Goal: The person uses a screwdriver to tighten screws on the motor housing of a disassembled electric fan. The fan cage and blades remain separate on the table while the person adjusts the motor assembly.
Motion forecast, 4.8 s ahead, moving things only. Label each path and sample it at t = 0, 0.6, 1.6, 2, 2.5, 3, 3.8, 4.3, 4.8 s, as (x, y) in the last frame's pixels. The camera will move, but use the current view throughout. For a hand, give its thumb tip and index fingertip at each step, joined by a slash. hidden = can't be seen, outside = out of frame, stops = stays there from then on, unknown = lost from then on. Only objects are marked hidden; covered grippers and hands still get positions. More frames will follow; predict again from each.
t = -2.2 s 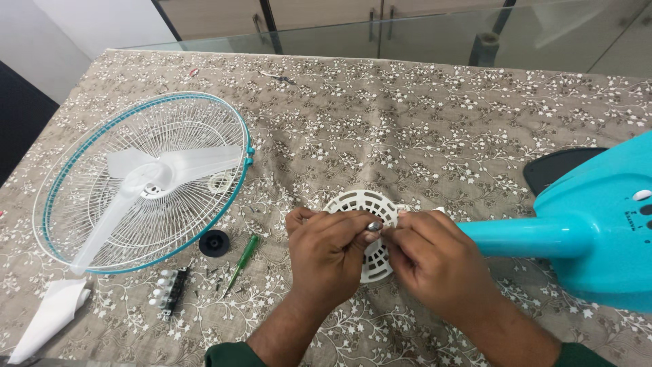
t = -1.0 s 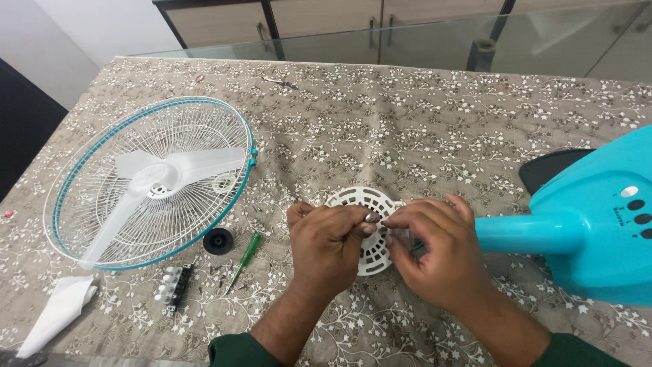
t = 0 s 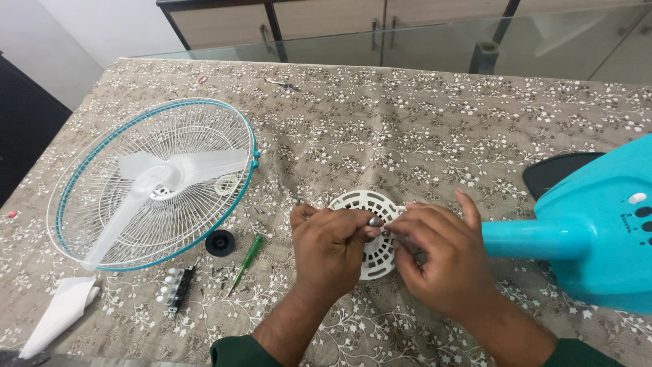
small metal screw: (384, 229) hidden hidden hidden hidden hidden hidden hidden (392, 215)
left hand: (375, 223)/(375, 223) (372, 218)/(373, 218) (377, 219)/(375, 218) (374, 212)/(372, 210) (374, 222)/(374, 203) (370, 205)/(371, 198) (371, 206)/(373, 200) (378, 214)/(376, 213) (378, 219)/(378, 221)
right hand: (397, 245)/(392, 230) (392, 246)/(385, 231) (392, 248)/(391, 226) (373, 264)/(388, 205) (365, 256)/(382, 199) (369, 255)/(383, 198) (394, 226)/(394, 216) (394, 210)/(403, 206) (394, 212)/(402, 207)

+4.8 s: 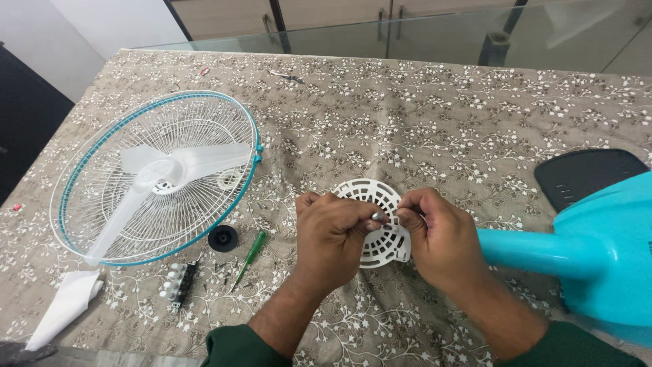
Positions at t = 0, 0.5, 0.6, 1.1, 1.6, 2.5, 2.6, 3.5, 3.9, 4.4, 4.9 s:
small metal screw: (395, 215) (388, 226) (390, 224) (397, 221) (387, 226) (387, 230) stops
right hand: (397, 211)/(406, 207) (391, 226)/(398, 211) (393, 225)/(403, 216) (403, 227)/(406, 214) (393, 233)/(390, 220) (393, 236)/(393, 226) stops

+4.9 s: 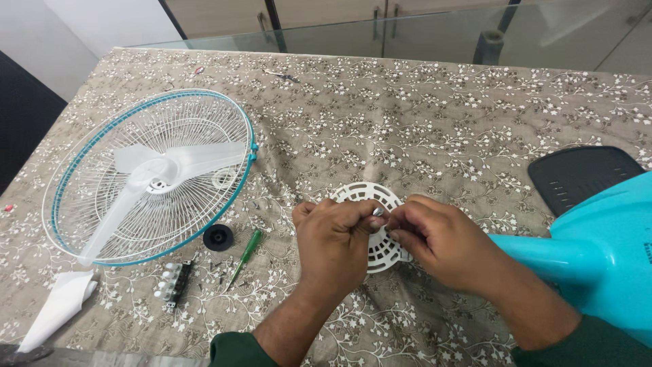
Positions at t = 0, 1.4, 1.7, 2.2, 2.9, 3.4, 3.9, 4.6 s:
teal fan body with white motor housing: (545, 259) (540, 260) (527, 255) (483, 245) (534, 260) (570, 267) (560, 263) (558, 263)
green screwdriver: (246, 257) (246, 257) (246, 257) (241, 267) (347, 255) (472, 240) (436, 200) (438, 202)
right hand: (392, 238)/(392, 225) (367, 326)/(362, 317) (313, 310)/(296, 280) (265, 265)/(248, 249) (323, 321)/(312, 315) (458, 256)/(447, 242) (431, 201)/(425, 191) (430, 207)/(424, 197)

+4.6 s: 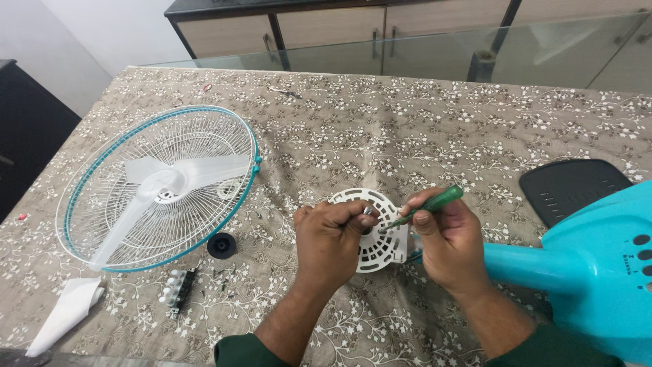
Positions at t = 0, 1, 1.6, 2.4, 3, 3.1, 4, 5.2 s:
green screwdriver: (423, 208) (412, 215) (410, 206) (401, 209) (412, 212) (416, 206) (419, 227) (415, 214)
left hand: (371, 212)/(376, 217) (371, 211)/(376, 213) (372, 211)/(376, 213) (373, 214)/(377, 214) (371, 212)/(377, 215) (371, 213)/(378, 217) (375, 212)/(379, 213) (352, 207)/(359, 193)
right hand: (419, 215)/(414, 205) (396, 220)/(430, 183) (417, 217)/(432, 191) (397, 219)/(408, 189) (400, 217)/(429, 192) (402, 213)/(428, 189) (413, 277)/(425, 224) (409, 248)/(413, 216)

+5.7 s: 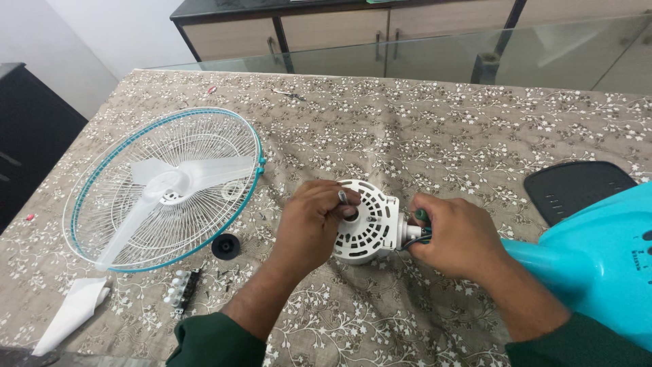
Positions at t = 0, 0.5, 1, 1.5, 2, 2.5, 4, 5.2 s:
green screwdriver: (421, 215) (433, 201) (391, 215) (440, 179) (422, 200) (414, 204) (413, 203) (419, 193)
left hand: (346, 203)/(355, 197) (351, 195)/(356, 198) (363, 215)/(370, 216) (366, 209)/(363, 218) (366, 207)/(367, 215) (364, 207)/(367, 215) (363, 207)/(367, 214) (369, 205)/(367, 212)
right hand: (412, 246)/(416, 216) (403, 257)/(410, 181) (363, 273)/(375, 195) (432, 179)/(417, 178) (434, 189)/(437, 178) (419, 200)/(426, 184) (394, 209)/(438, 186) (404, 196)/(444, 168)

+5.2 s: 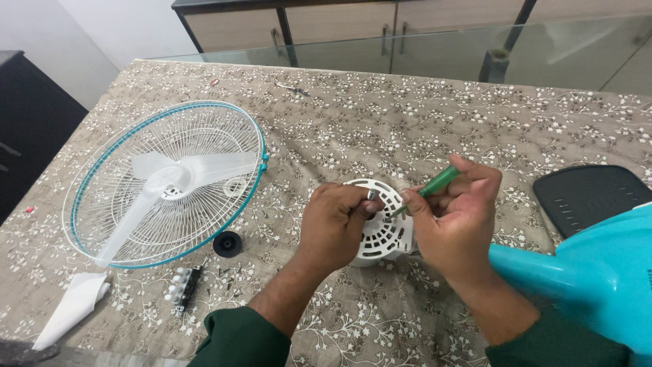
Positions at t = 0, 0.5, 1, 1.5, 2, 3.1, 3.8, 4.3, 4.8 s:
green screwdriver: (426, 191) (446, 196) (438, 206) (367, 248) (315, 278) (337, 284) stops
small metal screw: hidden hidden hidden hidden hidden (302, 294) (396, 298) (420, 215) (381, 245)
left hand: (375, 202)/(372, 209) (384, 211)/(383, 194) (373, 220)/(370, 187) (301, 256)/(296, 238) (202, 292)/(200, 285) (297, 296)/(301, 301) (357, 286)/(352, 288) (381, 217)/(378, 198) (381, 221)/(384, 216)
right hand: (410, 193)/(453, 165) (431, 195)/(475, 165) (422, 208)/(461, 176) (344, 306)/(339, 294) (334, 297)/(301, 274) (318, 324)/(308, 293) (395, 304)/(400, 294) (427, 226)/(427, 213) (386, 250)/(388, 244)

